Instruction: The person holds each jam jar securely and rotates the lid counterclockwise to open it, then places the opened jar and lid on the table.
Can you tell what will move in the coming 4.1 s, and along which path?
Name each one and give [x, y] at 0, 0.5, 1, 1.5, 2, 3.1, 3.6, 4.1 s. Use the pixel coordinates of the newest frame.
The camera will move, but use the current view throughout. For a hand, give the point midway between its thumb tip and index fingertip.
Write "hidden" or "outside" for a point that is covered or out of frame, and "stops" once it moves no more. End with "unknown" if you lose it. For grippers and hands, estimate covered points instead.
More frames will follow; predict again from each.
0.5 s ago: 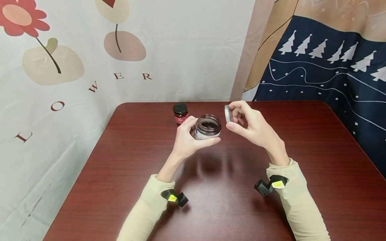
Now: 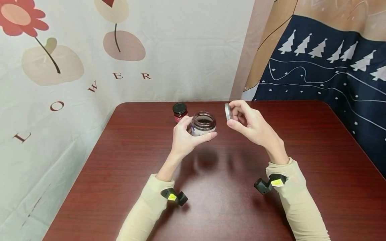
silver jar lid: [228, 112] [227, 112] [228, 111] [226, 114] [226, 116] [227, 119] [226, 120] [224, 123]
right hand: [224, 116] [223, 115] [223, 115] [221, 118] [221, 119] [221, 121] [221, 122] [219, 124]

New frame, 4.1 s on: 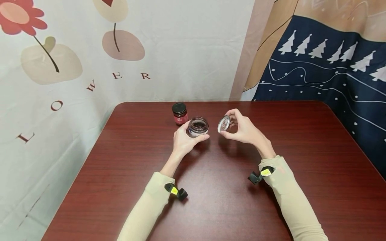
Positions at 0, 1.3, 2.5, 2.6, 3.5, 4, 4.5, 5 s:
silver jar lid: [224, 124] [223, 131] stops
right hand: [219, 125] [219, 131] stops

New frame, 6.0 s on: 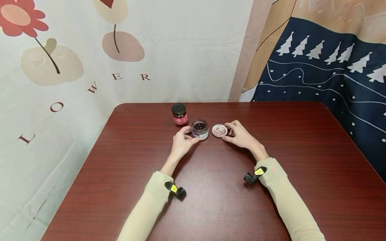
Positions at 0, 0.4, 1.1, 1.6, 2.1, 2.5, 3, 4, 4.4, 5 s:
left hand: [191, 133] [186, 132] [182, 127] [180, 125] [178, 123] [176, 122] [172, 121] [167, 119] stops
right hand: [219, 132] [218, 130] [219, 122] [218, 121] [216, 119] [215, 117] [214, 116] [207, 114] [201, 113] [195, 114]

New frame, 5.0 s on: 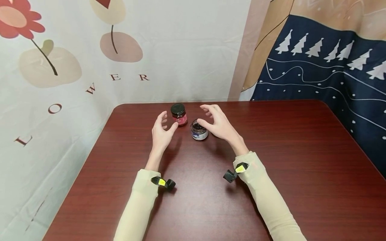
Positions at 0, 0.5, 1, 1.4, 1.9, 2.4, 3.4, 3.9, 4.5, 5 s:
right hand: [194, 114] [189, 113] [183, 112] [177, 113] [173, 113] [172, 113] [172, 115] [171, 116] [174, 115] [174, 118]

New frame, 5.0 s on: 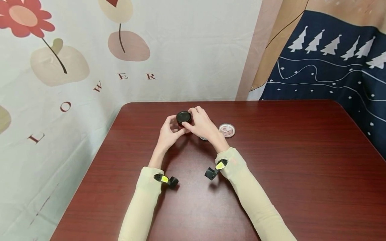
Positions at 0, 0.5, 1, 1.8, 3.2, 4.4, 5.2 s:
red jam jar with black lid: [183, 120] [183, 123] [183, 125] [182, 124] [182, 118] [187, 117] [191, 118]
left hand: [177, 122] [180, 126] [181, 130] [180, 128] [182, 122] [187, 123] [191, 123]

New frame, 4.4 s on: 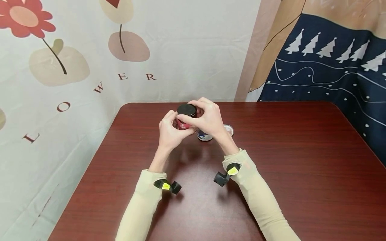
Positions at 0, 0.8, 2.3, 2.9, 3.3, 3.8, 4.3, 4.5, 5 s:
red jam jar with black lid: [186, 116] [190, 117] [202, 124] [206, 126] [209, 128] [212, 131] [215, 133] stops
left hand: [186, 123] [189, 122] [201, 129] [205, 131] [208, 134] [212, 136] stops
right hand: [178, 112] [182, 112] [196, 120] [200, 123] [203, 126] [206, 128] [210, 130] stops

